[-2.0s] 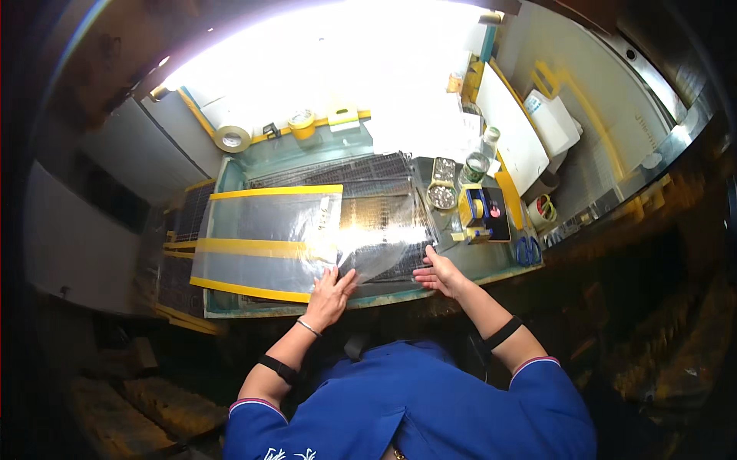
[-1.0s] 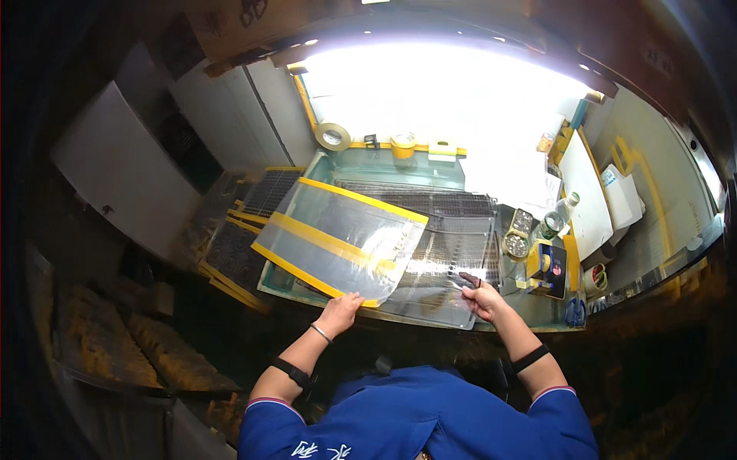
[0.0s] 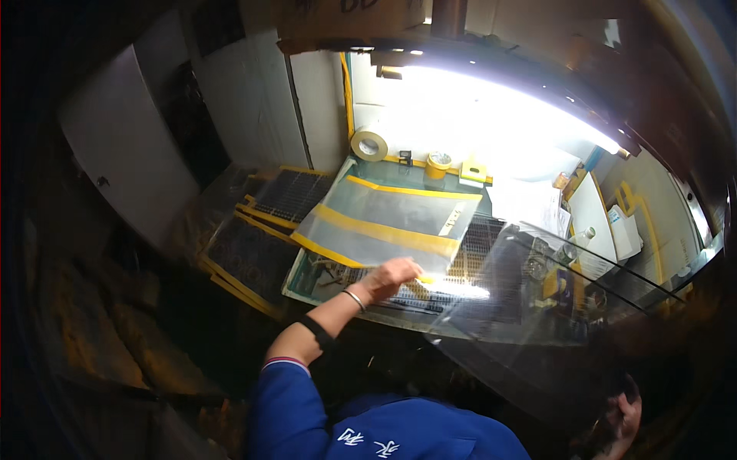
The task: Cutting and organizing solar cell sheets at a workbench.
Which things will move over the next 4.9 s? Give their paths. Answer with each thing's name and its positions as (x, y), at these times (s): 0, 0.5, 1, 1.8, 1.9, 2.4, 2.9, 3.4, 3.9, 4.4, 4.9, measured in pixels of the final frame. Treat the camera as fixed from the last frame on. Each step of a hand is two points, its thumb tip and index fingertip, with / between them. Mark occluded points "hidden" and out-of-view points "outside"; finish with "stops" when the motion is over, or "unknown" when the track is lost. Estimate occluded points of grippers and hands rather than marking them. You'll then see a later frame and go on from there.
clear plastic sleeve with yellow edges: (386, 230) (391, 251) (399, 268) (399, 268) (399, 268) (399, 268) (399, 268) (389, 260) (386, 266) (387, 262) (386, 269)
transparent film with fine line pattern: (547, 322) (558, 310) (534, 303) (527, 328) (534, 322) (462, 274) (447, 269) (512, 352) (514, 389) (503, 396) (484, 373)
left hand: (407, 274)/(414, 274) (433, 342)/(441, 310) (404, 303)/(411, 284) (370, 323)/(375, 297) (368, 317)/(369, 288) (342, 260)/(345, 254) (366, 257)/(368, 257) (407, 323)/(410, 295) (396, 342)/(398, 341) (397, 332)/(387, 331) (380, 335)/(376, 329)
right hand: (621, 394)/(624, 375) (631, 400)/(640, 382) (627, 367)/(631, 347) (622, 361)/(624, 336) (619, 360)/(623, 335) (558, 336)/(555, 320) (540, 325)/(537, 314) (598, 384)/(598, 372) (598, 423)/(600, 412) (582, 422)/(582, 413) (559, 404)/(558, 395)

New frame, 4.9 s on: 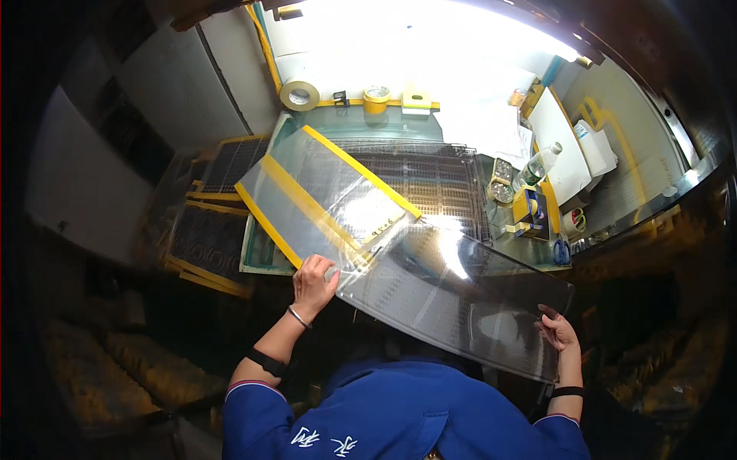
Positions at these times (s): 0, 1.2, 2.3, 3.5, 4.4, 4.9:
clear plastic sleeve with yellow edges: (326, 202) (359, 214) (353, 215) (336, 193) (337, 188) (353, 186)
transparent film with fine line pattern: (455, 293) (403, 244) (354, 221) (344, 202) (340, 200) (341, 206)
left hand: (338, 272)/(332, 267) (405, 269)/(405, 267) (370, 309)/(372, 307) (365, 280)/(368, 280) (350, 285)/(356, 287) (343, 272)/(337, 256)
right hand: (545, 318)/(542, 308) (479, 266)/(475, 256) (410, 282)/(403, 286) (394, 254)/(390, 257) (480, 176)/(475, 178) (491, 148)/(484, 155)

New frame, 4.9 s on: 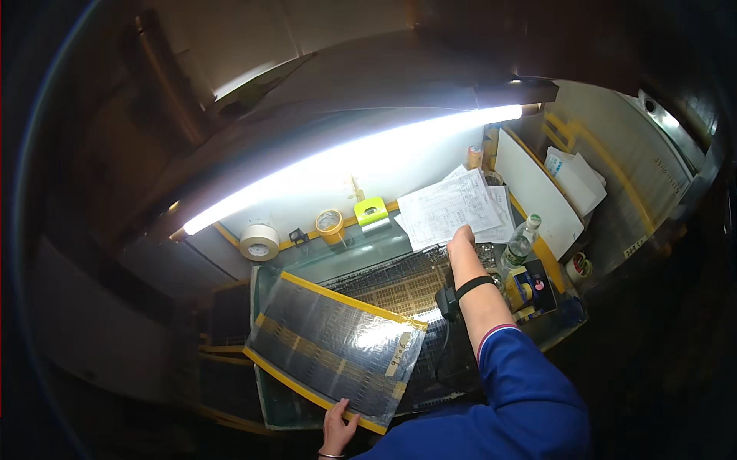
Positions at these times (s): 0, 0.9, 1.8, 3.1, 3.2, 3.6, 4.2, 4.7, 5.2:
clear plastic sleeve with yellow edges: (334, 348) (335, 345) (319, 428) (319, 428) (319, 428) (319, 428) (294, 372) (306, 387) (299, 410)
transparent film with fine line pattern: (336, 350) (336, 351) hidden hidden hidden (336, 340) (336, 340) (333, 333) (328, 345)
stack of white paper forms: (451, 209) (457, 200) (348, 345) (355, 326) (360, 314) (449, 212) stops
single white paper form: hidden hidden hidden (242, 364) (245, 369) (262, 402) (429, 359) (483, 384) (402, 363)
left hand: (357, 415)/(347, 401) (357, 414)/(350, 405) (258, 395)/(273, 383) (260, 403)/(258, 395) (256, 406)/(253, 397) (261, 413)/(249, 402) (390, 417)/(385, 408) (362, 402)/(360, 403) (361, 418)/(358, 418)
right hand: (465, 229)/(461, 236) (451, 214)/(453, 211) (389, 349)/(384, 347) (389, 340)/(385, 331) (395, 330)/(392, 322) (427, 270)/(430, 274) (477, 364)/(473, 353) (538, 381)/(528, 378) (450, 356)/(444, 352)

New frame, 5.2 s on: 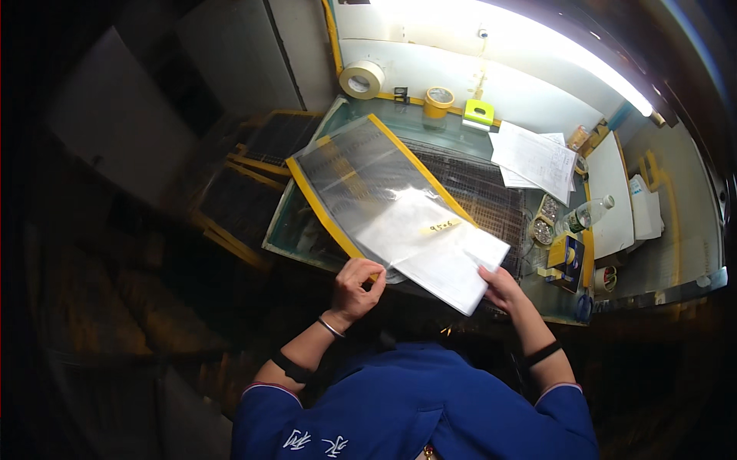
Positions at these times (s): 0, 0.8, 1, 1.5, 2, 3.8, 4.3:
clear plastic sleeve with yellow edges: (374, 198) (379, 202) (385, 201) (385, 211) (383, 203) (382, 215) (390, 217)
transparent film with fine line pattern: (374, 198) (382, 208) (384, 209) (387, 218) (387, 209) (381, 222) (376, 221)
single white paper form: (433, 250) (369, 191) (373, 188) (375, 203) (376, 191) (371, 203) (367, 202)
left hand: (381, 272)/(378, 270) (376, 270)/(379, 274) (373, 264)/(378, 265) (387, 289)/(391, 287) (370, 235)/(374, 235) (407, 314)/(402, 282) (398, 303)/(399, 298)
right hand: (479, 269)/(473, 264) (486, 290)/(484, 287) (488, 294)/(486, 291) (489, 287)/(489, 283) stops

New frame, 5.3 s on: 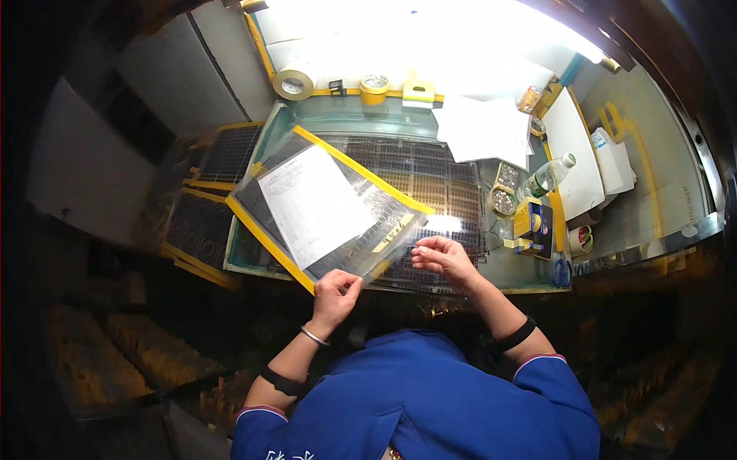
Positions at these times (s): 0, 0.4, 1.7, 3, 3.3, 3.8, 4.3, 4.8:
clear plastic sleeve with yellow edges: (326, 210) (325, 212) (331, 222) (328, 218) (320, 217) (320, 221) (285, 215) (288, 230)
transparent film with fine line pattern: (328, 214) (328, 215) (314, 212) (311, 209) (303, 208) (303, 209) (268, 206) (268, 225)
single white paper form: (314, 206) (298, 199) (374, 239) (372, 236) (358, 237) (349, 248) (270, 230) (290, 244)
transparent film with black grid pattern: (409, 201) (409, 201) (409, 201) (424, 222) (417, 217) (370, 190) (376, 176) (449, 128)
left hand: (358, 279)/(356, 280) (359, 267)/(358, 266) (363, 283)/(360, 282) (323, 278)/(327, 274) (317, 285)/(320, 280) (325, 295)/(325, 282) (275, 283)/(274, 272) (314, 292)/(308, 279)
right hand: (423, 249)/(420, 246) (383, 248)/(375, 251) (424, 254)/(420, 255) (483, 292)/(482, 294) (481, 251)/(469, 255) (418, 229)/(418, 228) (450, 210)/(449, 201) (515, 198)/(517, 187)

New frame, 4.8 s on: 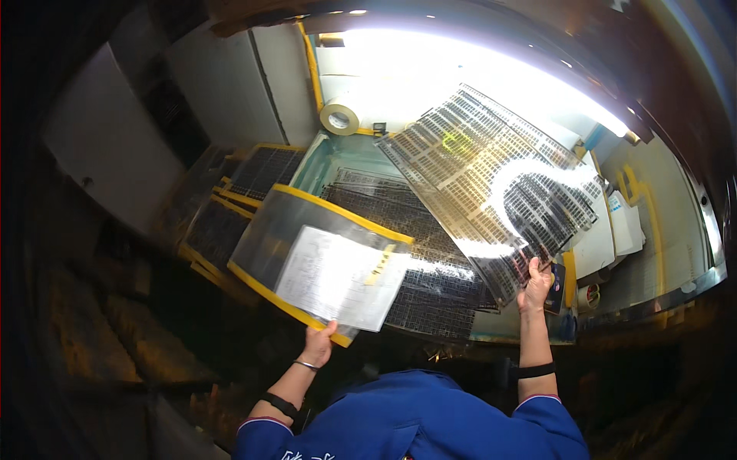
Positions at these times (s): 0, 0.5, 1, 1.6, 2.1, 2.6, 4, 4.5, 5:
clear plastic sleeve with yellow edges: (322, 260) (363, 258) stops
single white paper form: (342, 277) (385, 297) stops
transparent film with black grid pattern: (489, 190) (409, 234) (390, 212) (390, 233) (376, 258) (375, 257) (372, 255) stops
left hand: (337, 322)/(333, 309) (340, 319)/(349, 326) (279, 252)/(282, 248) (285, 234)/(283, 232) (318, 307)/(320, 304) (338, 327)/(337, 319) (333, 307)/(327, 288) (335, 309)/(328, 289) (328, 312)/(324, 293)
right hand: (536, 257)/(539, 247) (509, 275)/(507, 266) (507, 267)/(504, 252) (487, 263)/(481, 257) (461, 274)/(459, 271) (452, 267)/(451, 266) (448, 268)/(450, 267) (446, 265)/(448, 265) (439, 268)/(437, 266)

